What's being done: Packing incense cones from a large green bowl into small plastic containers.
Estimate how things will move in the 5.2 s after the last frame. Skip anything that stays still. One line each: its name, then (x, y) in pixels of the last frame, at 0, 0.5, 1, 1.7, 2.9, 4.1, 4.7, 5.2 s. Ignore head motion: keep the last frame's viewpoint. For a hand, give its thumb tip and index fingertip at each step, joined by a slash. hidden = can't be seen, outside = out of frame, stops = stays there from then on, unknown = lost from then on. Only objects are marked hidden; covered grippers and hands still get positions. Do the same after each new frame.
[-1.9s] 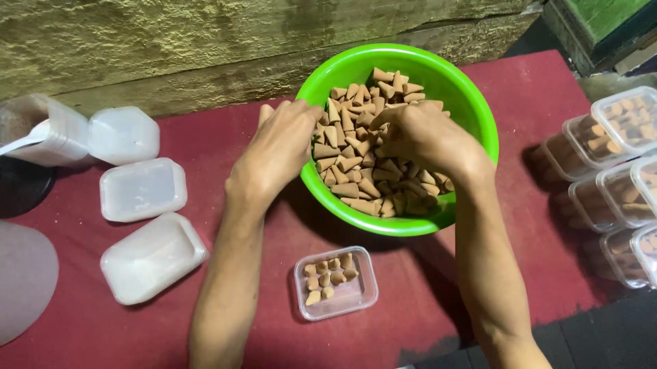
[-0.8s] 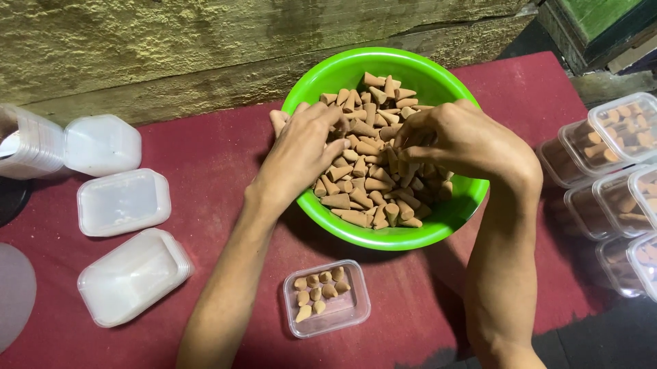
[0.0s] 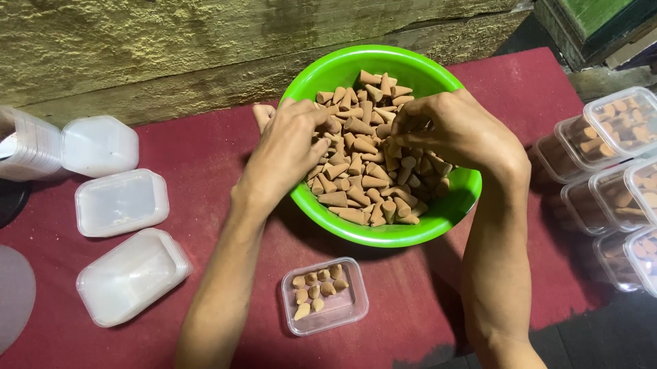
light tan incense cone: (348, 146) (354, 138) (370, 197) (330, 328) hidden hidden hidden hidden
brown incense cone: (396, 141) (398, 140) (449, 129) (358, 325) hidden hidden hidden hidden
left hand: (327, 147)/(328, 138) (356, 149)/(361, 132) (374, 213)/(373, 189) (324, 337)/(326, 336) (327, 309)/(328, 313) (318, 311)/(312, 307) (310, 316)/(305, 310) (305, 314)/(297, 312)
right hand: (398, 141)/(400, 136) (404, 144)/(394, 113) (461, 143)/(465, 118) (370, 339)/(363, 333) (353, 312)/(358, 312) (357, 312)/(362, 312) (336, 321)/(348, 313) (333, 330)/(345, 323)

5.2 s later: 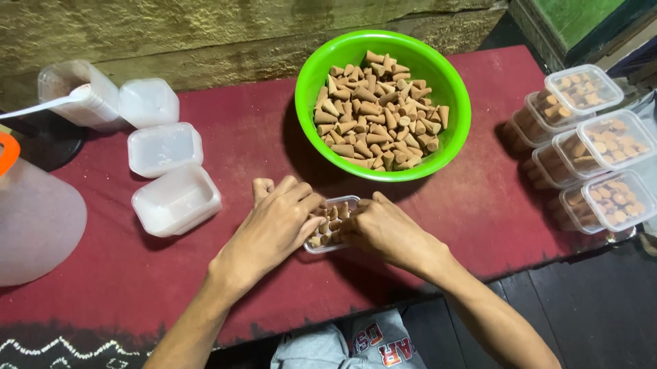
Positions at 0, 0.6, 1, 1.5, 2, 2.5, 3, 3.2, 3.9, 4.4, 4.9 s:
left hand: (320, 222)/(314, 219) (320, 186)/(319, 179) (345, 85)/(345, 70) (319, 101)/(321, 102) (318, 113)/(323, 111) (335, 108)/(339, 101) (331, 102)/(338, 98) (339, 104)/(345, 103) (362, 107)/(362, 91) (369, 78)/(374, 85) (374, 81)/(374, 72)
right hand: (341, 243)/(350, 239) (343, 238)/(348, 238) (409, 79)/(402, 65) (360, 113)/(361, 109) (362, 133)/(362, 132) (389, 94)/(383, 89) (372, 115)/(369, 112) (383, 108)/(384, 107) (389, 112)/(389, 103) (409, 82)/(411, 89) (403, 128)/(399, 98)

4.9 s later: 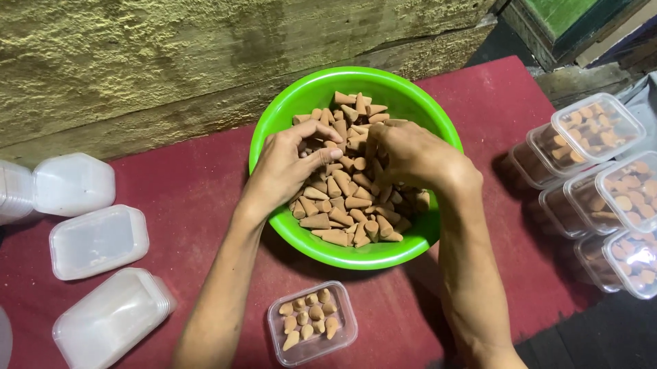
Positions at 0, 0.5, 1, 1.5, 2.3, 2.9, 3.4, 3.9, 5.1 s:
right hand: (386, 192)/(378, 152) (393, 185)/(394, 170) (370, 170)/(379, 168) (375, 141)/(370, 138) (383, 137)/(385, 124) (385, 137)/(383, 136) (378, 164)/(366, 146) (382, 170)/(396, 152) (374, 200)/(378, 168)

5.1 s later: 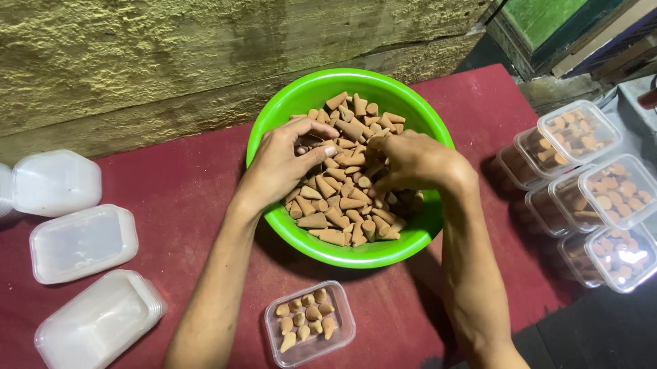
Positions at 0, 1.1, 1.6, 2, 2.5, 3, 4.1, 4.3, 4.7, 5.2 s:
right hand: (371, 199)/(373, 167) (381, 178)/(373, 168) (395, 136)/(395, 111) (391, 158)/(398, 136) (369, 162)/(382, 151) (386, 136)/(366, 131) (383, 193)/(390, 176) (388, 167)/(381, 172) (384, 138)/(358, 139) (400, 191)/(404, 178)

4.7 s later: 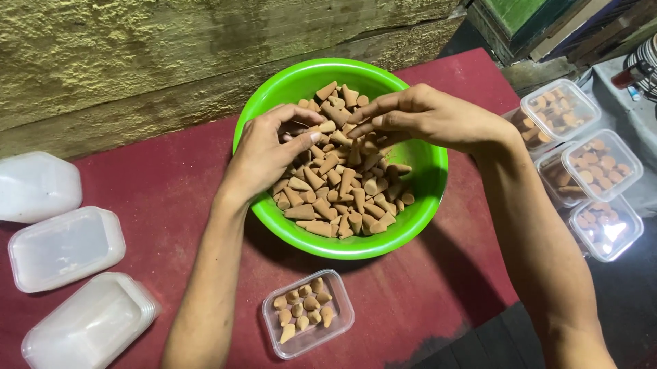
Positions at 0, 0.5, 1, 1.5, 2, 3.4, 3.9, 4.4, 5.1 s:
pale beige incense cone: (323, 127) (325, 127) (327, 127) (324, 127) (325, 127) (317, 141) hidden hidden hidden
brown incense cone: hidden hidden hidden hidden hidden (357, 162) (394, 162) (406, 170) (366, 284)
left hand: (318, 136)/(321, 120) (322, 136)/(322, 119) (322, 137)/(324, 118) (319, 135)/(321, 117) (320, 135)/(323, 119) (322, 147)/(325, 125) (349, 190)/(347, 173) (363, 164)/(364, 140) (301, 315)/(311, 294)
right hand: (372, 121)/(346, 123) (389, 176)/(393, 164) (384, 146)/(380, 137) (371, 156)/(364, 135) (381, 126)/(382, 109) (349, 179)/(345, 161) (391, 172)/(390, 156) (404, 183)/(402, 164) (379, 295)/(366, 273)

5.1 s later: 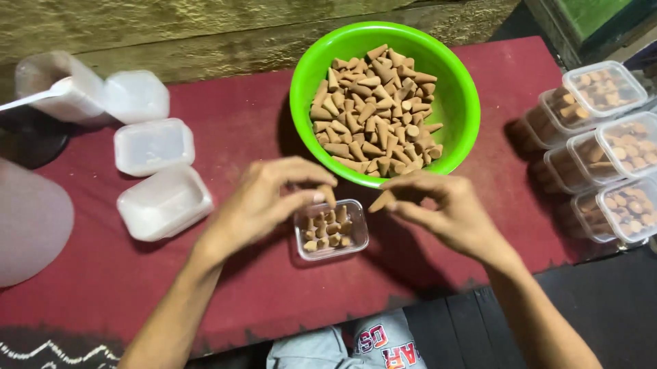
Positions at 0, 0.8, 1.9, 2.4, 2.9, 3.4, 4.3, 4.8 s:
tan incense cone: (327, 195) (313, 222) stops
brown incense cone: (381, 202) (338, 220) (327, 222) stops
left hand: (323, 198)/(334, 185) (311, 232)/(308, 228) (305, 241)/(309, 227) (308, 242)/(311, 226) (303, 240)/(302, 219) (328, 157)/(330, 143) (364, 112)/(357, 121) (370, 110)/(382, 81)
right hand: (390, 206)/(382, 186) (338, 229)/(342, 222) (329, 233)/(326, 219) (332, 227)/(327, 223) (352, 220)/(344, 215) (423, 145)/(426, 115) (380, 105)/(382, 109) (405, 110)/(387, 92)

